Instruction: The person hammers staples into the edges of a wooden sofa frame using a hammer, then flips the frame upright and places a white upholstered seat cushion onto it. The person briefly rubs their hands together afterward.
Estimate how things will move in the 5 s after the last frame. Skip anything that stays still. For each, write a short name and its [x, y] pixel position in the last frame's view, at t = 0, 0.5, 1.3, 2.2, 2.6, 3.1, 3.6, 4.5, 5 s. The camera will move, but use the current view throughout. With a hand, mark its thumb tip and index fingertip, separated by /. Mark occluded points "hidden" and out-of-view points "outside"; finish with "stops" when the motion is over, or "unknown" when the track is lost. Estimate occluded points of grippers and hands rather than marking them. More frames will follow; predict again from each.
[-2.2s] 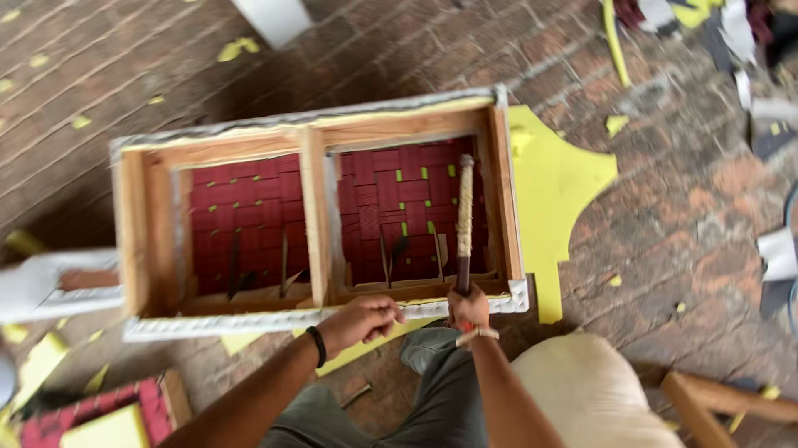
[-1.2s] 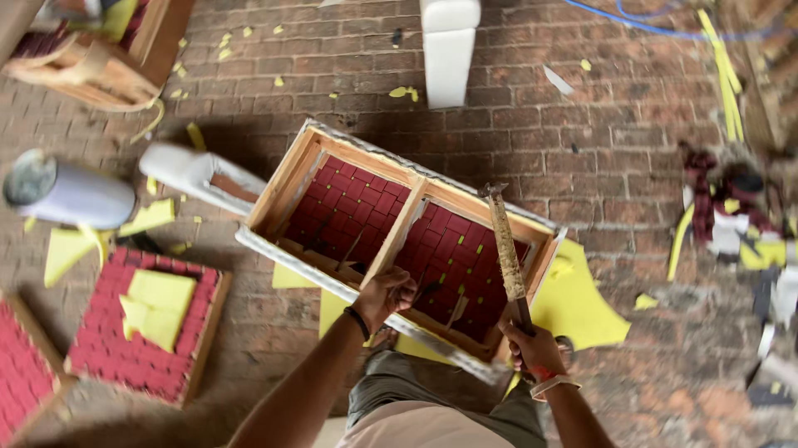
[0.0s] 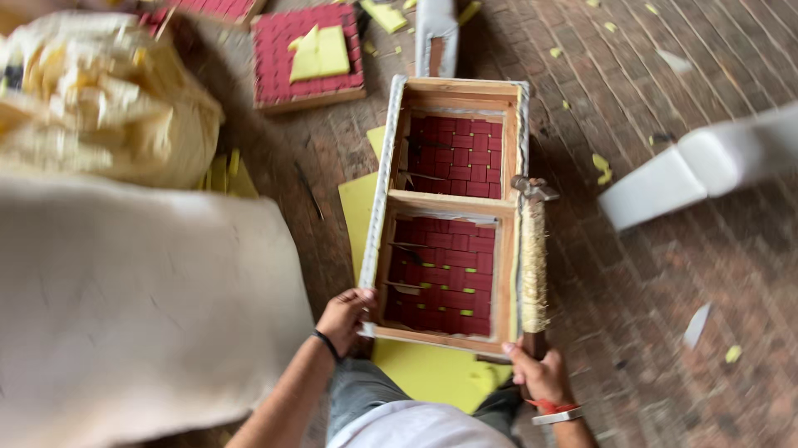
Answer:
hammer with wrapped handle: [534, 268] [548, 231] [475, 228] [422, 258] [408, 269] [406, 276] [406, 277] [402, 270] [397, 272]
left hand: [371, 294]/[373, 295] [412, 361]/[411, 354] [449, 333]/[446, 333] [351, 309]/[347, 309] [352, 303]/[348, 302] [357, 304]/[352, 303] [359, 305]/[353, 303] [352, 331]/[357, 340] [352, 330]/[358, 339]
right hand: [508, 346]/[516, 354] [567, 302]/[577, 302] [528, 256]/[535, 251] [459, 259]/[459, 253] [434, 260]/[447, 265] [428, 270]/[442, 270] [425, 272]/[438, 271] [422, 267]/[434, 266] [420, 264]/[438, 265]

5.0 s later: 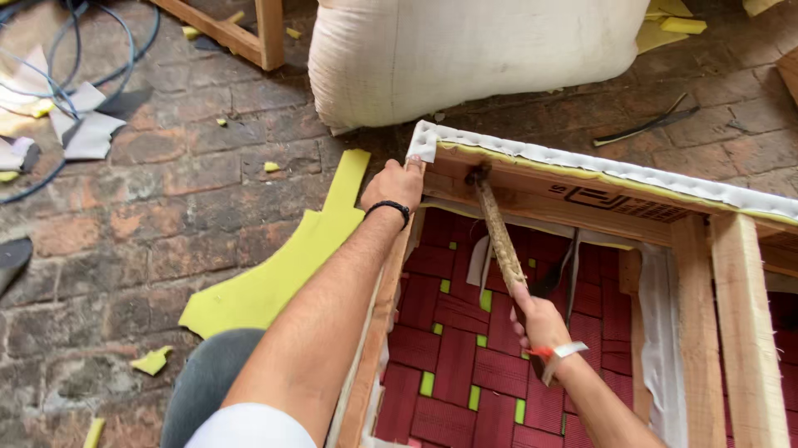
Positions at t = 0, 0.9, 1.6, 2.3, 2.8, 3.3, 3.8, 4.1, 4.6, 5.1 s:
hammer with wrapped handle: [505, 249] [533, 265] [514, 257] [503, 252] [535, 250] [506, 252] [507, 248] [698, 325] [596, 259] [540, 247]
left hand: [416, 155]/[400, 174] [474, 189]/[472, 185] [458, 187]/[458, 172] [452, 197]/[457, 184] [460, 187]/[479, 189] [407, 160]/[398, 180] [410, 161]/[402, 178] [411, 161]/[402, 178] stops
right hand: [519, 291]/[515, 327] [545, 295]/[539, 334] [530, 297]/[524, 331] [519, 288]/[517, 323] [544, 297]/[529, 323] [517, 287]/[518, 318] [522, 282]/[521, 318] [601, 341]/[573, 308] [565, 267]/[540, 274] [535, 259]/[530, 287]

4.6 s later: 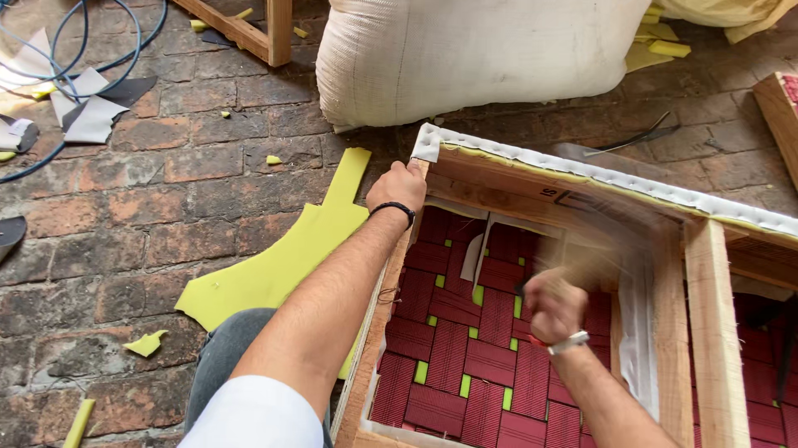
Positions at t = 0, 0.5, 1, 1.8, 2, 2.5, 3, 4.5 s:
hammer with wrapped handle: [581, 259] [529, 247] [493, 258] [516, 264] [646, 225] [526, 234] [493, 245] [678, 346]
right hand: [552, 265]/[528, 272] [524, 258]/[518, 285] [518, 265]/[513, 292] [516, 306]/[525, 327] [603, 299]/[564, 290] [535, 281]/[520, 299] [512, 276]/[505, 310] [538, 285]/[524, 288]

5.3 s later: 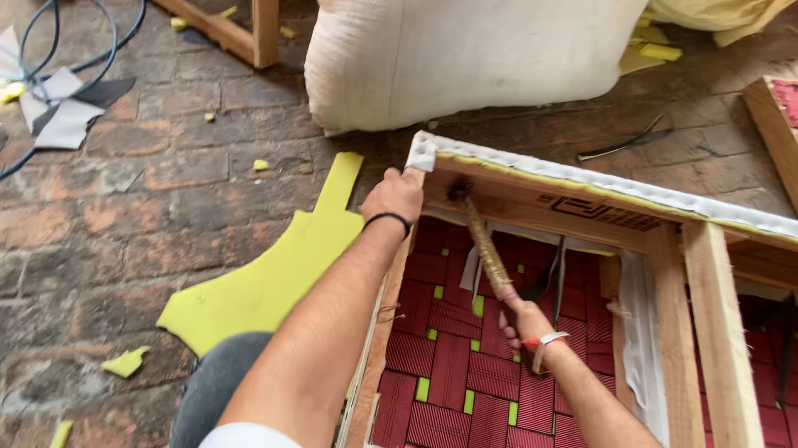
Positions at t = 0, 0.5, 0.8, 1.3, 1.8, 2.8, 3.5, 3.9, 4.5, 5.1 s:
hammer with wrapped handle: [490, 259] [513, 309] [494, 319] [534, 320] outside outside [751, 324] [710, 314] [698, 300] [705, 307]
left hand: [411, 169]/[399, 182] [405, 167]/[392, 180] [399, 163]/[386, 175] [356, 181]/[350, 190] [518, 366]/[530, 377] [648, 337]/[644, 333] [603, 230]/[604, 223] [608, 221]/[609, 215] [610, 227]/[616, 219] [615, 225]/[617, 219]
right hand: [508, 282]/[506, 321] [541, 364]/[562, 357] [536, 376]/[541, 355] [572, 390]/[583, 386] outside outside [746, 395]/[749, 396] [740, 359]/[718, 379] [726, 340]/[711, 364] [721, 344]/[707, 368]

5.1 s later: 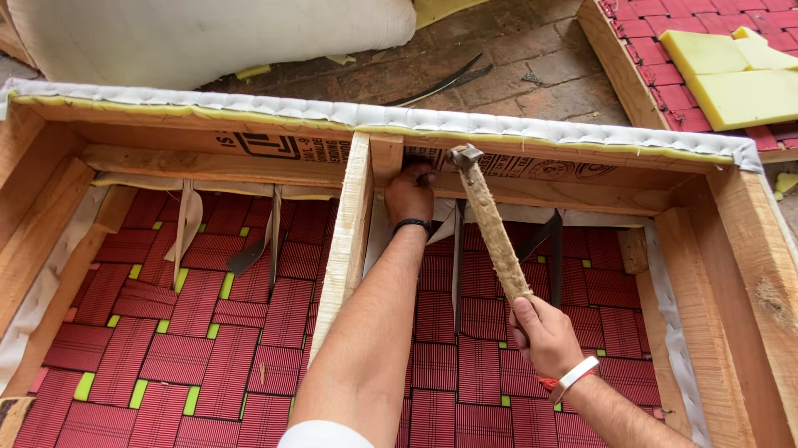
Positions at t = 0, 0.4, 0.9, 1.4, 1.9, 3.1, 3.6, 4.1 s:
hammer with wrapped handle: [501, 251] [502, 244] [501, 241] [507, 243] [503, 238] [618, 221] [513, 232] [495, 254]
left hand: [428, 177]/[430, 170] [423, 183]/[430, 171] [423, 184]/[429, 174] [423, 184]/[421, 172] [368, 167]/[350, 184] [377, 165]/[360, 183] stops
right hand: [516, 291]/[511, 321] [519, 291]/[513, 321] [521, 284]/[516, 316] [526, 294]/[520, 322] [523, 279]/[524, 313] [569, 265]/[555, 280] [519, 269]/[520, 307] [511, 283]/[521, 317]

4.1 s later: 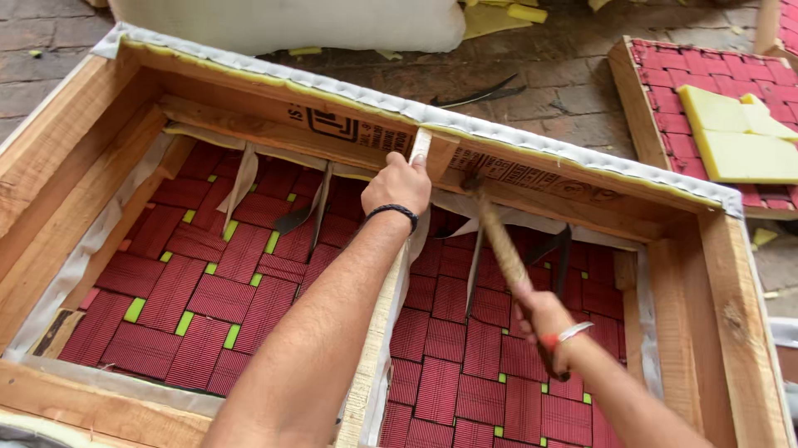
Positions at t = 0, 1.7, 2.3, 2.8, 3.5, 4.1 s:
hammer with wrapped handle: [505, 255] [516, 245] [519, 251] [550, 287] outside hidden
left hand: [421, 157]/[401, 171] [420, 157]/[404, 173] [418, 159]/[402, 174] [397, 207]/[391, 216] outside unknown
right hand: [515, 283]/[519, 314] [527, 264]/[527, 301] [529, 274]/[525, 310] [524, 345]/[545, 372] outside outside

